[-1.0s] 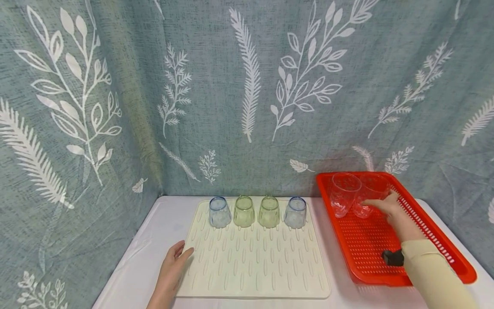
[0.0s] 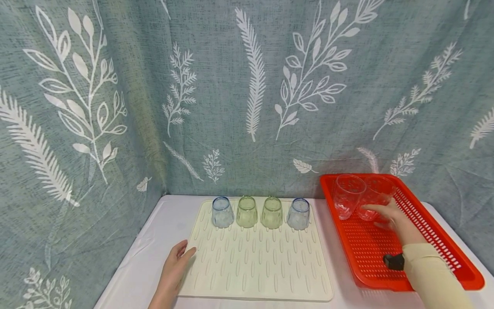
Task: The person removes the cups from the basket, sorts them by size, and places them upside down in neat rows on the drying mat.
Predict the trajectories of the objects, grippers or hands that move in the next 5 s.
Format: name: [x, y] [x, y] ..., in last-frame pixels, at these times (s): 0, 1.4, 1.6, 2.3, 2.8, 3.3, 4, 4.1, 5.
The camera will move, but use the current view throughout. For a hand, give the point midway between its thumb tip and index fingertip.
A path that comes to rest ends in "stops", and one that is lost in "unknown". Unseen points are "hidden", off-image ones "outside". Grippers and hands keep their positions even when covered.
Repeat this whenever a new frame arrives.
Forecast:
tall pink glass: [374, 197] hidden [389, 187] [391, 178] [366, 178] [330, 195] [303, 224] [301, 227] [289, 243]

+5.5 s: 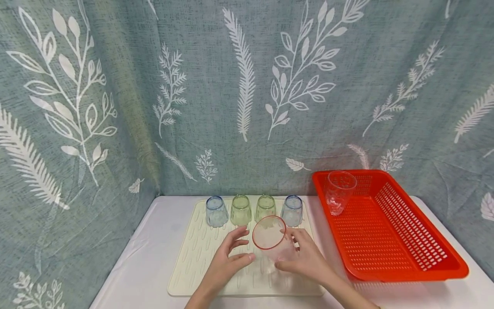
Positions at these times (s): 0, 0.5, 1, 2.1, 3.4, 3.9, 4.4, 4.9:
tall pink glass: [275, 244] [268, 251] [268, 252] [262, 245] [245, 232] [231, 234] [220, 237] [217, 237]
left hand: [241, 236] [248, 240] [243, 239] [225, 233] [182, 240] [178, 244] stops
right hand: [268, 245] [262, 251] [260, 251] [264, 239] [247, 220] [229, 221] [214, 225] [208, 225]

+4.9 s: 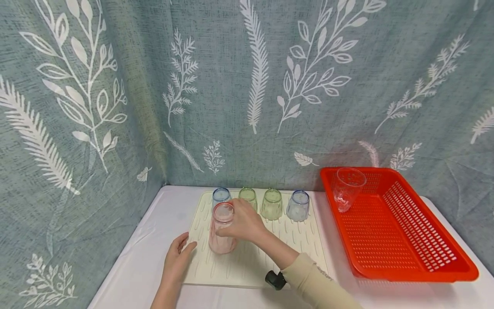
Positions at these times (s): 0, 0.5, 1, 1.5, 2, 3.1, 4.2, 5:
right hand: [215, 216] [210, 218] [211, 219] [224, 216] [256, 205] [339, 167] [343, 189] [336, 190]

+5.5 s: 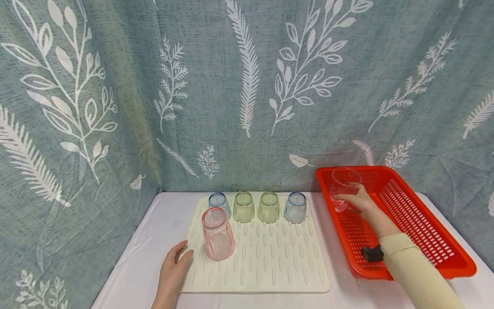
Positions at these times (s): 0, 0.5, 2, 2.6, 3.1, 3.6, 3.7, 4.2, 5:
tall clear glass: [343, 190] [344, 187] [337, 176] [305, 202] [292, 224] [289, 235] [289, 236] [287, 242] [276, 245]
left hand: [181, 242] [181, 242] [181, 242] [181, 242] [181, 242] [177, 234] [176, 232] [225, 238] [255, 238]
right hand: [332, 189] [331, 186] [321, 175] [294, 201] [280, 220] [278, 230] [278, 231] [277, 236] [269, 246]

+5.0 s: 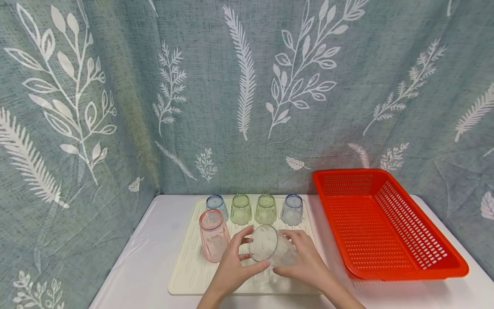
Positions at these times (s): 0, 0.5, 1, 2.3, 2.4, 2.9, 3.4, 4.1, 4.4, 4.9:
tall clear glass: [272, 247] [269, 249] [272, 248] [272, 241] [272, 241] [271, 234] [271, 227] [264, 235] stops
left hand: [251, 239] [255, 240] [248, 237] [233, 232] [233, 232] [232, 236] [207, 241] [169, 241] unknown
right hand: [265, 247] [264, 250] [265, 246] [276, 236] [277, 236] [278, 227] [273, 217] [255, 221] [251, 223] [250, 223]

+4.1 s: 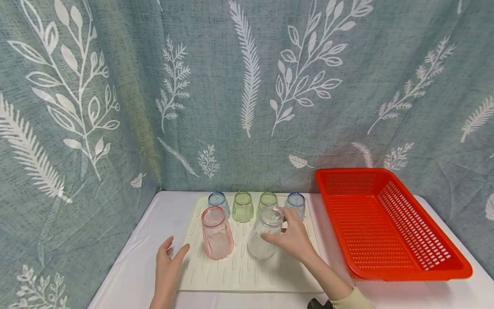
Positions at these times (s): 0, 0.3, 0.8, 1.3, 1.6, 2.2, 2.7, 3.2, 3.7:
tall clear glass: [266, 233] [263, 233] [263, 235] [263, 235] [262, 235] [261, 235] [260, 234] [256, 233] [255, 233]
right hand: [257, 219] [253, 220] [252, 221] [253, 222] [253, 223] [252, 224] [251, 224] [247, 223] [246, 224]

